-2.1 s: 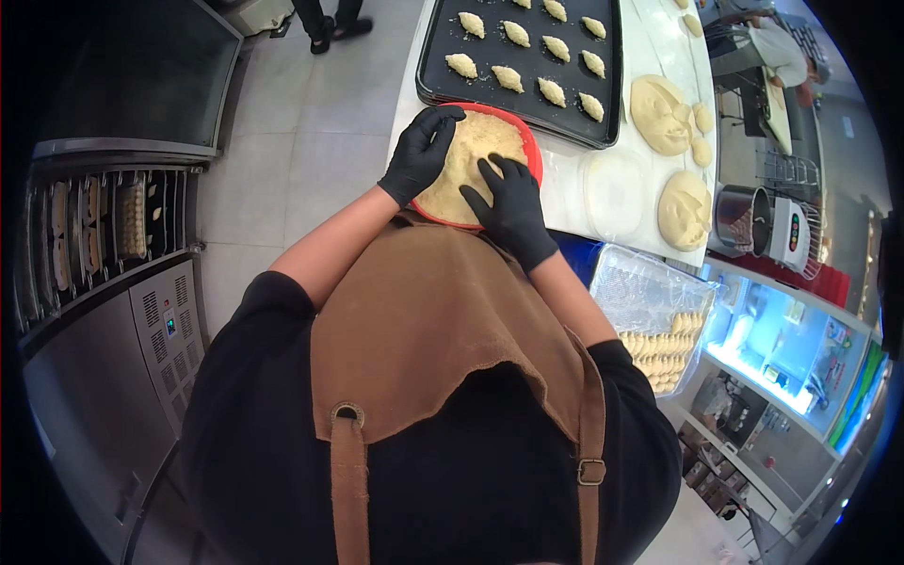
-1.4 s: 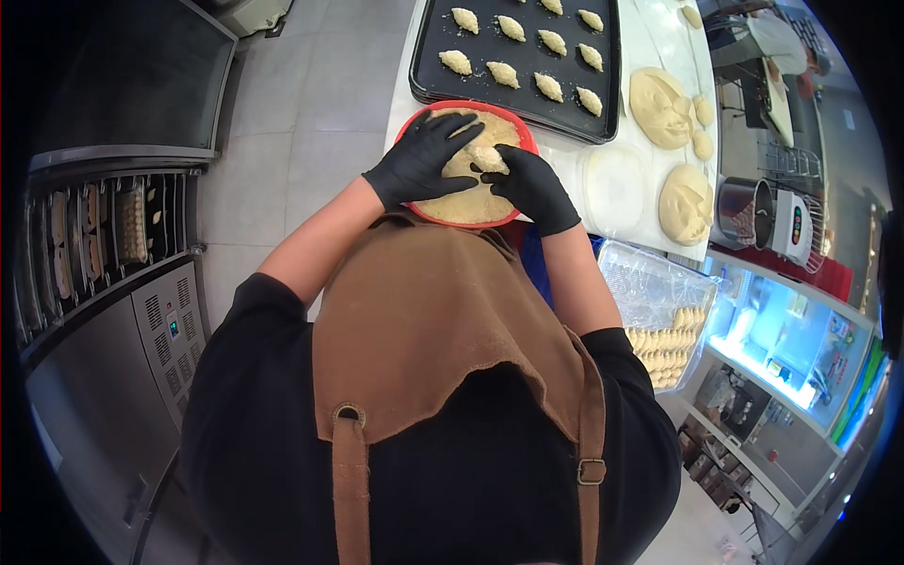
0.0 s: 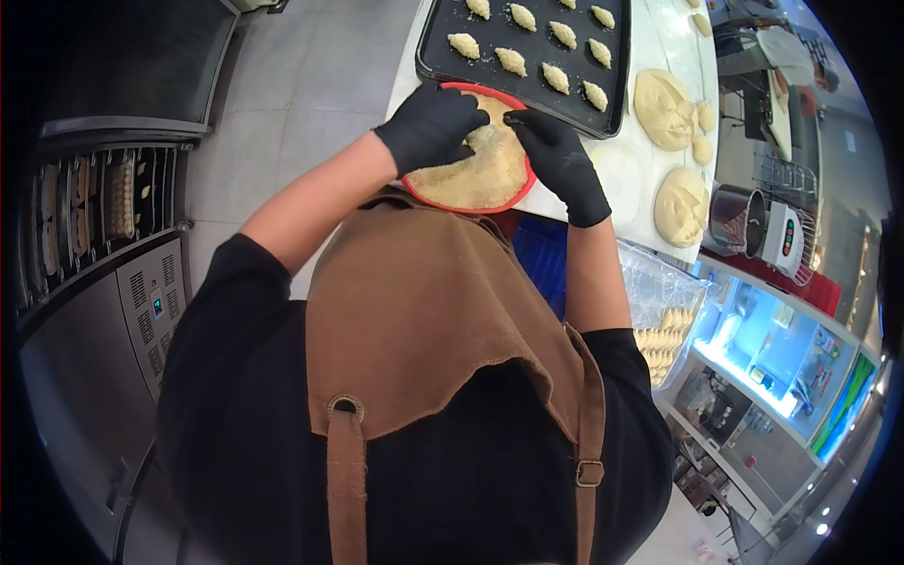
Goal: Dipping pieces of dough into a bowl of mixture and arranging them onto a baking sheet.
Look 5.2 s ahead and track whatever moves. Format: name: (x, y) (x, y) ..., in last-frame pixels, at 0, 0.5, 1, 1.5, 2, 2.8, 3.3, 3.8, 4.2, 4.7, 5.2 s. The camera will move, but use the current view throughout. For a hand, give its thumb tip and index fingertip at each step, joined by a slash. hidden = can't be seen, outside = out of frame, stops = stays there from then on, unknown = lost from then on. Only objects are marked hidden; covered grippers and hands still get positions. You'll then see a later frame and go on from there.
small crescent-shaped dough roll: (477, 138) (479, 132) (532, 68) outside stops
small crescent-shaped dough roll: hidden hidden hidden hidden hidden (667, 318) (674, 317) (685, 307) (656, 225) (572, 167) (541, 130)
left hand: (454, 139)/(467, 118) (475, 153)/(484, 119) (470, 164)/(473, 122) (471, 167)/(472, 138) (470, 175)/(475, 148) (445, 156)/(459, 119) (452, 183)/(470, 130) (486, 167)/(508, 140) (478, 177)/(502, 156) (448, 166)/(482, 138) (472, 173)/(495, 150)
right hand: (513, 132)/(510, 117) (505, 133)/(493, 128) (551, 72)/(541, 63) outside outside (658, 318)/(663, 321) (664, 298)/(666, 298) (686, 310)/(685, 302) (642, 238)/(650, 214) (589, 172)/(571, 150) (550, 135)/(539, 121)

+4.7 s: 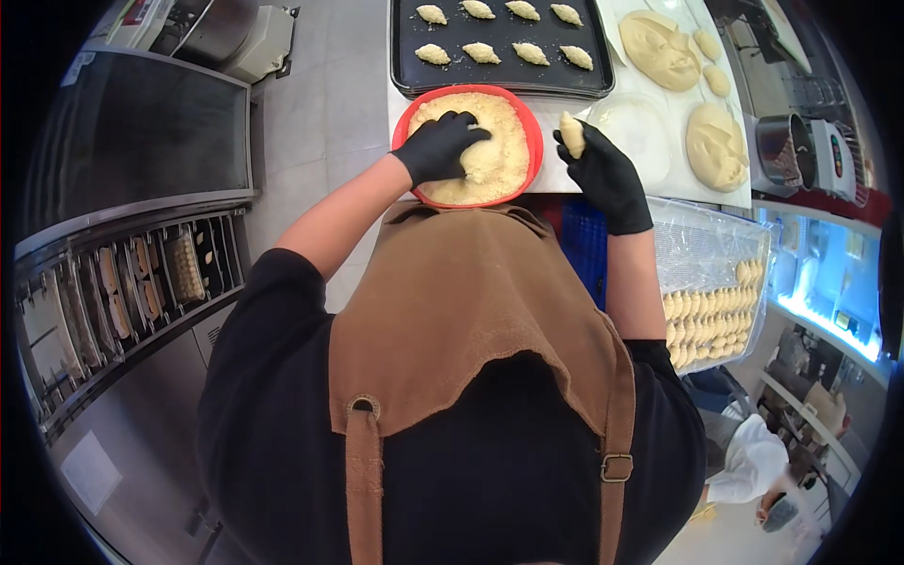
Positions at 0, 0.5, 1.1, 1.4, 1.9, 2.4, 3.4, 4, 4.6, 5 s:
small crescent-shaped dough roll: (572, 134) (527, 108) (481, 144) (484, 142) (486, 132) (464, 137) outside outside stops
left hand: (461, 170)/(486, 134) (484, 170)/(500, 142) (447, 119)/(456, 109) (444, 111)/(456, 106) (466, 140)/(473, 101) (469, 155)/(473, 130) (469, 160)/(470, 137) (471, 163)/(473, 143) unknown
right hand: (589, 133)/(567, 118) (537, 110)/(525, 100) (475, 159)/(485, 130) (481, 153)/(486, 131) (501, 123)/(491, 130) (486, 132)/(478, 137) outside outside outside outside

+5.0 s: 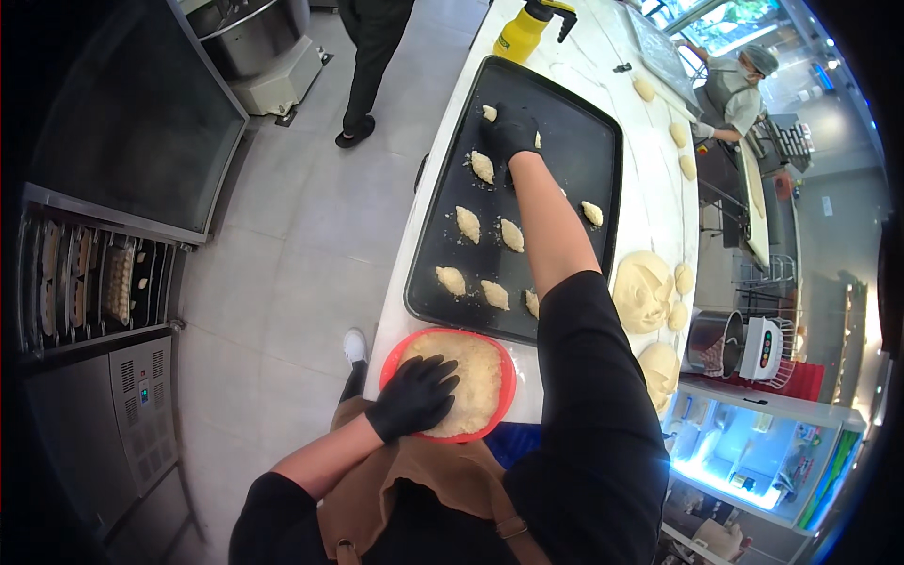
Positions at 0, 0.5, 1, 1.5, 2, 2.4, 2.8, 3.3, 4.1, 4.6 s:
small crescent-shaped dough roll: hidden hidden (645, 461) (652, 468) (599, 427) (483, 375) (457, 392) (453, 375) (452, 385) (453, 398)
left hand: (447, 398)/(455, 378) (442, 402)/(463, 361) (423, 390)/(450, 369) (481, 392)/(496, 363) (460, 384)/(462, 352) (433, 345)/(438, 324) (422, 350)/(436, 334) (433, 352)/(442, 334) (446, 393)/(452, 368) (450, 403)/(457, 373)
right hand: (485, 117)/(497, 114) (597, 328)/(600, 331) (627, 461)/(636, 454) (642, 459)/(651, 452) (604, 424)/(602, 405) (475, 372)/(482, 354) (447, 391)/(459, 371) (448, 374)/(452, 360) (456, 402)/(474, 373) (475, 392)/(465, 377)

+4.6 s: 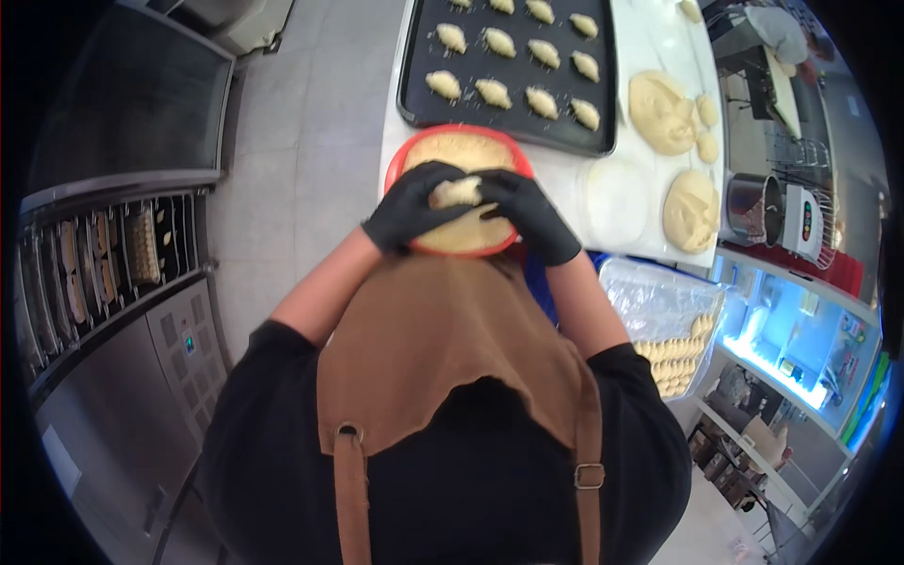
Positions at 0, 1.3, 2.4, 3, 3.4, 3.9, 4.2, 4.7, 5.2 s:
small crescent-shaped dough roll: (458, 192) outside stops
small crescent-shaped dough roll: hidden hidden (699, 322) (704, 320) (612, 210) (468, 185) (462, 184) (477, 183) (482, 184)
left hand: (461, 211)/(463, 177) (462, 220)/(454, 184) (444, 219)/(461, 193) (490, 216)/(492, 189) (478, 209)/(483, 181) (439, 168)/(446, 151) (431, 160)/(443, 147) (436, 162)/(444, 147) (461, 192)/(469, 157)
right hand: (484, 190)/(473, 181) outside (680, 322)/(690, 316) (712, 315)/(711, 315) (611, 221)/(611, 193) (468, 194)/(471, 175) (465, 185)/(467, 165) (475, 190)/(480, 177) (494, 187)/(485, 180)

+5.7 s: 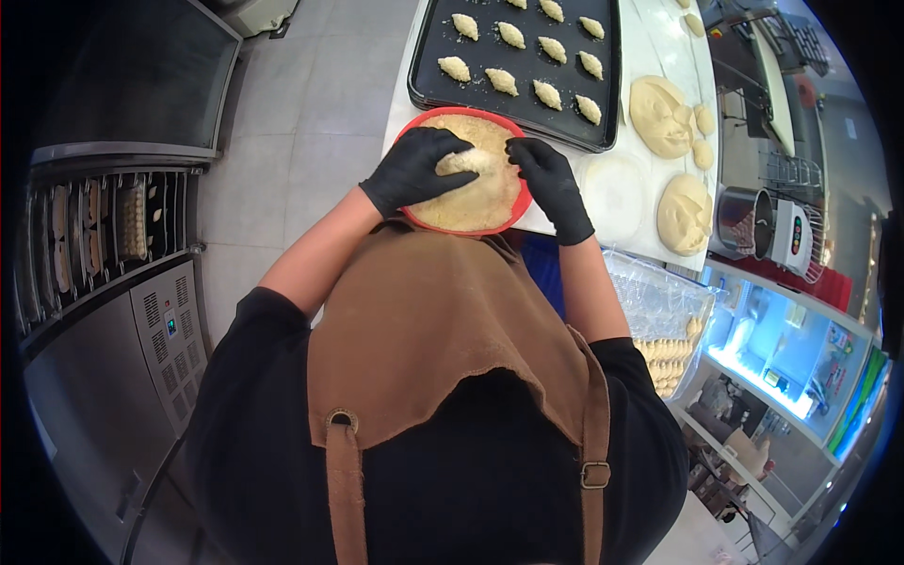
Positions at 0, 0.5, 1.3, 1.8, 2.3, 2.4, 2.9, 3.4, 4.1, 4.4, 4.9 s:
small crescent-shaped dough roll: (460, 162) (444, 151) (451, 156) (559, 55) outside outside outside stops
small crescent-shaped dough roll: hidden hidden hidden hidden hidden hidden hidden hidden (688, 304) (688, 312) (689, 324)
left hand: (462, 171)/(466, 149) (443, 163)/(446, 139) (447, 174)/(458, 146) (469, 205)/(473, 157) (467, 199)/(468, 163) (465, 199)/(465, 163) (450, 180)/(453, 161) (469, 176)/(482, 164) (429, 168)/(437, 132) (454, 187)/(461, 152) (483, 199)/(499, 165)
right hand: (499, 164)/(496, 151) (486, 185)/(486, 161) (495, 153)/(483, 152) (580, 59)/(570, 56) outside/(592, 7) outside/(594, 6) (557, 9)/(556, 10) (559, 214)/(573, 203) (681, 307)/(694, 306) (678, 321)/(685, 317) (687, 312)/(693, 305)

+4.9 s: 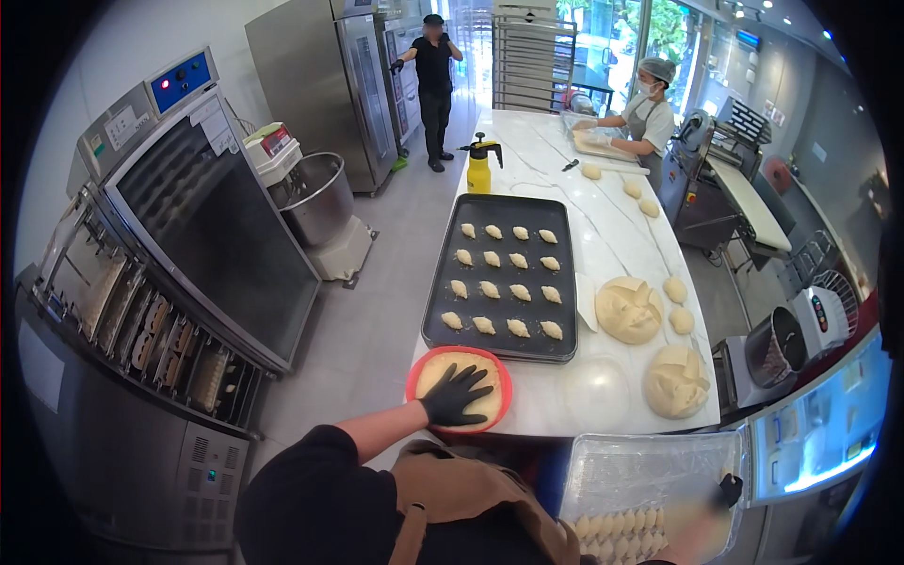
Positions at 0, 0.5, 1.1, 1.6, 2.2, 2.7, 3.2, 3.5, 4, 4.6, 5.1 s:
small crescent-shaped dough roll: (726, 473) (612, 410) (485, 371) (448, 382) (450, 383) (440, 379) (437, 369) (497, 283) (477, 206) (467, 205) (445, 199)
left hand: (480, 413)/(489, 386) (480, 405)/(488, 381) (475, 387)/(475, 368) (444, 360)/(454, 350) (447, 369)/(456, 355) (460, 401)/(471, 380) (459, 402)/(464, 381) (460, 411)/(459, 381) (463, 415)/(456, 387) (464, 416)/(456, 390) (450, 398)/(453, 379)
right hand: (720, 464)/(725, 455) (628, 417)/(621, 402) (505, 381)/(504, 369) (459, 400)/(464, 381) (482, 397)/(487, 388) (490, 394)/(482, 393) (476, 386)/(477, 384) (519, 294)/(513, 294) (485, 203)/(484, 209) (463, 211)/(471, 210) (474, 285)/(475, 289)

